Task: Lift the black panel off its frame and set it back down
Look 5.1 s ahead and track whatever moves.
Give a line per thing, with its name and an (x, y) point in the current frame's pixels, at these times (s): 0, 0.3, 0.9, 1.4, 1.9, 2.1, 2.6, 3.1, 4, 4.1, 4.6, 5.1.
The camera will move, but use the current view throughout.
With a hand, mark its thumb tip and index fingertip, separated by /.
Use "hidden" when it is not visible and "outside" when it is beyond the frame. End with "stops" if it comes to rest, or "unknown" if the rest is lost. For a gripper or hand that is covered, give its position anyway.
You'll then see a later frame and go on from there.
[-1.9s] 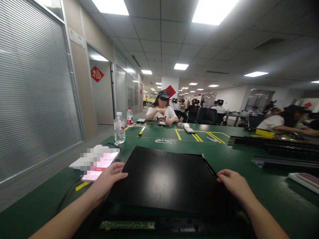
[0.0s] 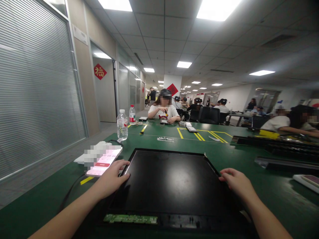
flat black panel: (171, 183) (171, 183) (171, 183) (171, 182) (170, 183) (170, 183) (172, 179) (172, 174) (173, 174) (173, 174) (173, 177) (172, 174)
black frame with green circuit board: (170, 220) (170, 220) (170, 220) (170, 220) (170, 220) (170, 220) (172, 217) (172, 212) (171, 209) (171, 209) (171, 214) (170, 217)
left hand: (130, 173)/(131, 163) (131, 179)/(135, 168) (126, 173)/(128, 164) (123, 174)/(123, 172) (125, 172)/(118, 181) (123, 174)/(118, 182) (124, 167)/(119, 172) (129, 158)/(122, 163) (126, 160)/(126, 160) (128, 161)/(128, 158) (134, 166)/(137, 160) (132, 161)/(138, 154)

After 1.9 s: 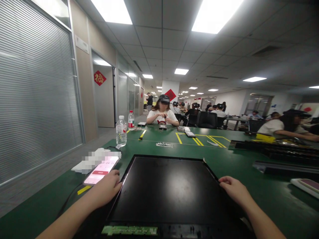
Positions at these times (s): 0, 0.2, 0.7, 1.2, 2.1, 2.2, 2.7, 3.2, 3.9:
flat black panel: (169, 191) (169, 190) (171, 186) (171, 182) (172, 181) (172, 182) (172, 185) (171, 182) (172, 178)
black frame with green circuit board: (169, 231) (169, 231) (171, 226) (172, 220) (171, 218) (171, 218) (171, 223) (169, 226) (170, 228)
left hand: (125, 181)/(118, 190) (123, 182)/(118, 191) (124, 176)/(119, 181) (129, 167)/(123, 172) (126, 169)/(126, 168) (128, 169)/(128, 166) (134, 174)/(137, 168) (133, 170)/(137, 163) (130, 165)/(133, 155)
right hand: (222, 183)/(219, 183) (223, 183)/(220, 183) (223, 183)/(220, 183) (224, 183)/(221, 182) (223, 183)/(219, 183) (223, 183)/(219, 183) (222, 183)/(219, 183) (222, 183)/(219, 183) (220, 175)/(217, 179)

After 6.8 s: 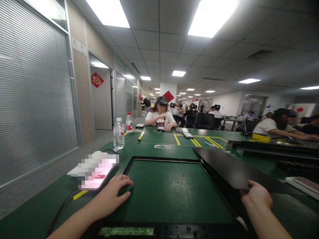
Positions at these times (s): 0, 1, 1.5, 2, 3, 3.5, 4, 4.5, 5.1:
flat black panel: (237, 171) (233, 171) (233, 171) (233, 170) (198, 172) (176, 173) (161, 174) (165, 178) (168, 182)
left hand: (129, 192)/(134, 186) (129, 194)/(134, 187) (129, 195)/(135, 188) (130, 194)/(135, 187) (125, 168)/(124, 161) (121, 168)/(127, 160) (118, 164)/(121, 157) (123, 169)/(126, 159) (131, 172)/(132, 164)
right hand: (246, 181)/(254, 181) (239, 182)/(245, 182) (237, 182)/(242, 181) (237, 181)/(242, 180) unknown

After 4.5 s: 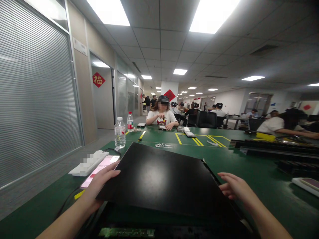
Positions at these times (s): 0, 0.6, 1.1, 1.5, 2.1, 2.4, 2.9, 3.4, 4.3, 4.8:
flat black panel: (164, 179) (168, 183) (169, 184) (169, 184) (169, 185) (169, 184) (169, 185) (168, 185) (168, 189) (169, 190)
left hand: (121, 170)/(124, 159) (128, 173)/(130, 164) (128, 173)/(130, 166) (126, 172)/(127, 167) (128, 176)/(127, 170) (128, 176)/(127, 171) (127, 177)/(125, 171) (126, 176)/(124, 170) (123, 182)/(126, 177) (123, 186)/(126, 177)
right hand: (221, 177)/(218, 175) (222, 177)/(220, 175) (220, 179)/(217, 176) (220, 179)/(216, 176) (218, 180)/(215, 178) (218, 180)/(215, 179) (219, 180)/(215, 181) stops

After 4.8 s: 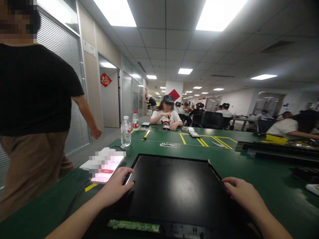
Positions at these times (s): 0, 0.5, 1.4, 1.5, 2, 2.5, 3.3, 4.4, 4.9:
black frame with green circuit board: (172, 230) (172, 230) (172, 230) (172, 230) (172, 230) (170, 225) (172, 226) (180, 228) (181, 228)
left hand: (132, 181)/(134, 173) (129, 180)/(133, 175) (123, 180)/(130, 174) (123, 180)/(129, 172) (122, 180)/(122, 183) (121, 175)/(124, 176) (127, 172)/(127, 168) (134, 186)/(137, 174) (133, 176)/(135, 172)

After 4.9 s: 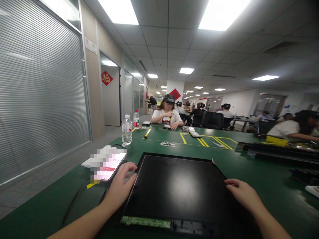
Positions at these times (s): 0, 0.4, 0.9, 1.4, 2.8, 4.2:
black frame with green circuit board: (182, 226) (183, 225) (183, 227) (184, 226) (183, 219) (181, 222)
left hand: (136, 174)/(138, 170) (129, 179)/(133, 175) (133, 178)/(136, 173) (137, 174)/(135, 174) (140, 170)/(138, 161) (143, 166)/(146, 168)

